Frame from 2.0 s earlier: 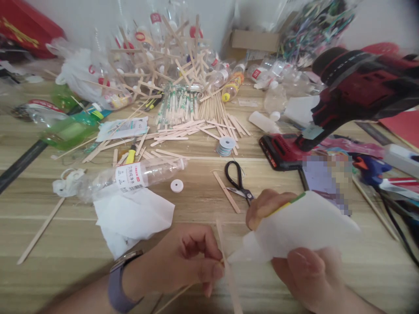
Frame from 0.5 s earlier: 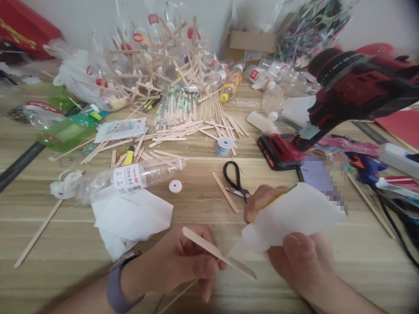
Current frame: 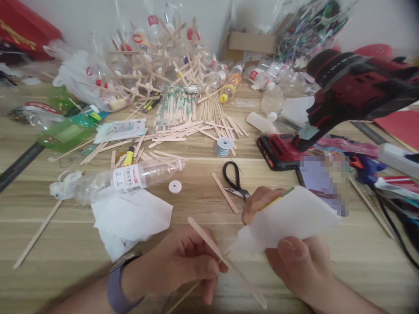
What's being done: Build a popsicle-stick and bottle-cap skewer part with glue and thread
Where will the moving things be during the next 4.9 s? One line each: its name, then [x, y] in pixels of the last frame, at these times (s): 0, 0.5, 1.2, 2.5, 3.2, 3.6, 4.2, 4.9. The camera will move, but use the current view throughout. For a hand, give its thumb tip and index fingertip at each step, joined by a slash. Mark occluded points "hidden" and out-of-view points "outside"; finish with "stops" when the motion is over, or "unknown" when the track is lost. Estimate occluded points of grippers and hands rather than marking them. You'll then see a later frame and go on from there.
white plastic glue bottle: [287, 218] [286, 220] [269, 193] [258, 195] [272, 190] [274, 190] [277, 191] [272, 189]
popsicle stick on a skewer: [224, 258] [224, 260] [196, 214] [205, 221] [207, 241] [203, 218] [199, 212] [124, 193]
left hand: [220, 267]/[221, 273] [222, 268]/[221, 276] [212, 228]/[207, 226] [214, 240]/[207, 245] [220, 243]/[196, 267] [224, 245]/[203, 247] [212, 213]/[196, 231] [148, 205]/[135, 215]

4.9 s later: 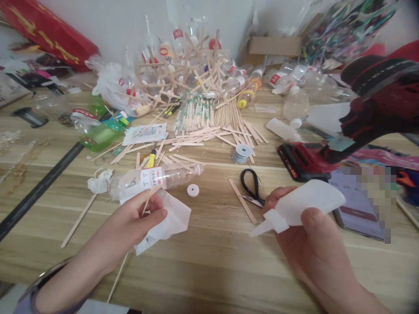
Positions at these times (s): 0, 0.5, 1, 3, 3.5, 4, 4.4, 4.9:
white plastic glue bottle: [301, 204] [310, 208] [333, 218] [322, 236] [323, 238] [324, 240] [322, 241] [321, 240]
popsicle stick on a skewer: [151, 193] [187, 213] [244, 246] [240, 250] [240, 250] [241, 250] [243, 252] [245, 254]
left hand: [171, 206]/[159, 214] [186, 212]/[188, 234] [246, 245]/[246, 274] [243, 254]/[250, 273] [242, 253]/[248, 273] [242, 253]/[248, 272] [246, 256]/[250, 280] [247, 259]/[251, 284]
right hand: [303, 206]/[278, 196] [320, 216]/[288, 201] [339, 232]/[293, 212] [308, 263]/[281, 222] unknown

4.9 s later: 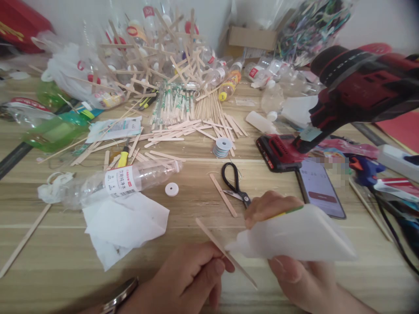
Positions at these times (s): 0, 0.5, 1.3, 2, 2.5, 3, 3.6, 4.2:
white plastic glue bottle: [293, 235] [296, 234] [294, 225] [285, 219] [290, 222] [287, 218] [287, 218] [289, 222]
popsicle stick on a skewer: [224, 251] [224, 251] [221, 257] [226, 259] [220, 250] [223, 256] [225, 263] [222, 260]
left hand: [225, 258]/[230, 281] [227, 257]/[233, 279] [226, 260]/[230, 278] [227, 262]/[227, 289] [219, 257]/[232, 269] [220, 255]/[237, 284] [225, 261]/[229, 301] [228, 268]/[242, 289]
right hand: [280, 278]/[256, 224] [286, 277]/[254, 227] [283, 255]/[256, 231] [280, 243]/[256, 228] [283, 239]/[253, 221] [288, 237]/[255, 219] [291, 238]/[255, 225] [291, 242]/[257, 227]

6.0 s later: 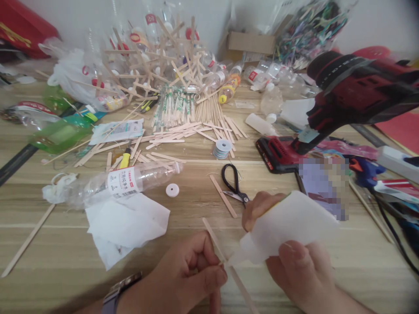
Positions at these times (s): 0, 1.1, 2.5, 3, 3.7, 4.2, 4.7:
white plastic glue bottle: [288, 225] hidden [284, 222] [285, 191] [277, 186] [272, 184] [274, 186]
popsicle stick on a skewer: [225, 261] [225, 270] [219, 258] [221, 229] [213, 222] [210, 232] [211, 231]
left hand: [228, 272]/[211, 273] [221, 258]/[214, 280] [223, 262]/[208, 273] [226, 235]/[218, 247] [218, 226]/[208, 242] [216, 232]/[207, 242] [215, 228]/[207, 241]

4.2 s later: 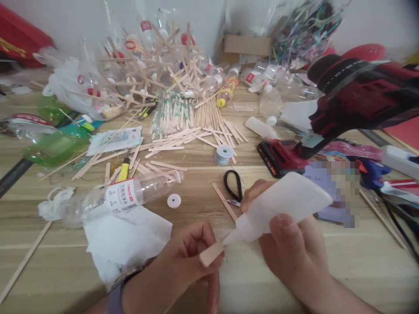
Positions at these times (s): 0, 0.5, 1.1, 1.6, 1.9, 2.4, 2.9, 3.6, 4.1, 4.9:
popsicle stick on a skewer: [216, 250] [217, 249] [219, 243] [220, 244] [221, 244] [222, 244] [226, 250] [225, 256] stops
left hand: [223, 252]/[213, 261] [221, 247]/[213, 260] [221, 248]/[214, 265] [222, 249]/[215, 267] [224, 247]/[216, 269] [222, 246]/[218, 267] [219, 247]/[222, 266] [217, 254]/[214, 270] [218, 264]/[216, 269] [219, 264]/[224, 278]
right hand: [273, 213]/[250, 209] [277, 214]/[251, 210] [277, 212]/[251, 209] [275, 211]/[252, 212] [278, 212]/[253, 210] [274, 214]/[252, 209] [272, 211]/[252, 211] [274, 209]/[251, 212] [278, 211]/[250, 211] [282, 214]/[253, 215]

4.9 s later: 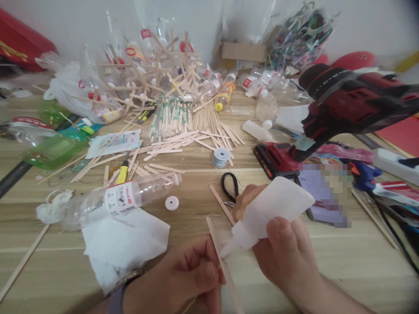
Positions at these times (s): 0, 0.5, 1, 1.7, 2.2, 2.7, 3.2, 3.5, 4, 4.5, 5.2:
white plastic glue bottle: [272, 209] [275, 212] [279, 216] [283, 219] [284, 219] [287, 225] [292, 227] [291, 225] [298, 220] [294, 221] [285, 219]
left hand: [215, 264]/[219, 278] [212, 257]/[211, 275] [211, 262]/[206, 273] [216, 265]/[213, 275] [216, 266]/[214, 273] [218, 265]/[215, 274] [218, 267]/[214, 275] [217, 264]/[214, 273] [219, 262]/[215, 274] [218, 261]/[217, 274] [216, 263]/[211, 280]
right hand: [272, 214]/[246, 215] [273, 217]/[246, 215] [274, 226]/[247, 221] [276, 229]/[252, 221] [275, 233]/[252, 224] [277, 240]/[253, 227] [280, 245]/[254, 226] [283, 247]/[256, 221] [285, 240]/[258, 234] [283, 237]/[256, 218] [274, 231]/[255, 228]

